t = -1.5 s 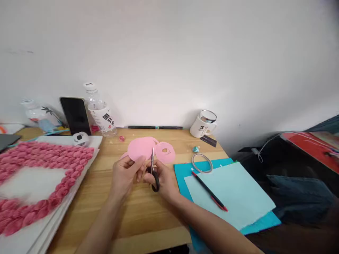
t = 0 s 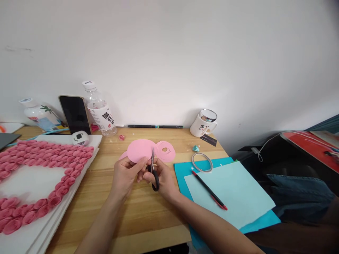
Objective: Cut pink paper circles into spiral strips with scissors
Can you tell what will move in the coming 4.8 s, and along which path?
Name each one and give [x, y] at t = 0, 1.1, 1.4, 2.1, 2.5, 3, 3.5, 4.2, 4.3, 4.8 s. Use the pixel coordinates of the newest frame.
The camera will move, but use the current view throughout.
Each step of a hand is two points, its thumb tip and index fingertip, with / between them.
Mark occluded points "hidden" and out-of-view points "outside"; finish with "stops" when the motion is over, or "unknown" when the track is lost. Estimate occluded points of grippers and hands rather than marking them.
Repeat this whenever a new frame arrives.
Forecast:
left hand: [148, 159]/[146, 164] [149, 160]/[146, 167] [151, 160]/[147, 171] [147, 158]/[147, 164] [147, 159]/[141, 169] [146, 158]/[143, 166] [145, 157]/[142, 166] [146, 157]/[144, 163] [146, 157]/[145, 163] [145, 157]/[142, 165]

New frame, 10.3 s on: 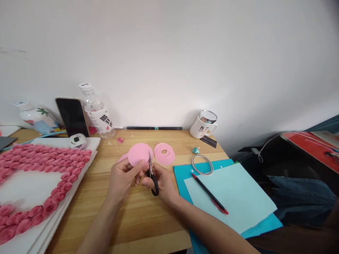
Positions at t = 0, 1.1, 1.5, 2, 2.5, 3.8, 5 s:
left hand: [146, 162]/[143, 169] [144, 161]/[141, 169] [139, 158]/[135, 167] [146, 162]/[143, 168] [145, 161]/[143, 169] [146, 163]/[143, 168] [143, 160]/[140, 167]
right hand: [141, 183]/[146, 177] [141, 183]/[146, 172] [139, 184]/[145, 175] [137, 189]/[144, 174] [139, 187]/[145, 175] [139, 187]/[146, 174] [137, 189]/[142, 180]

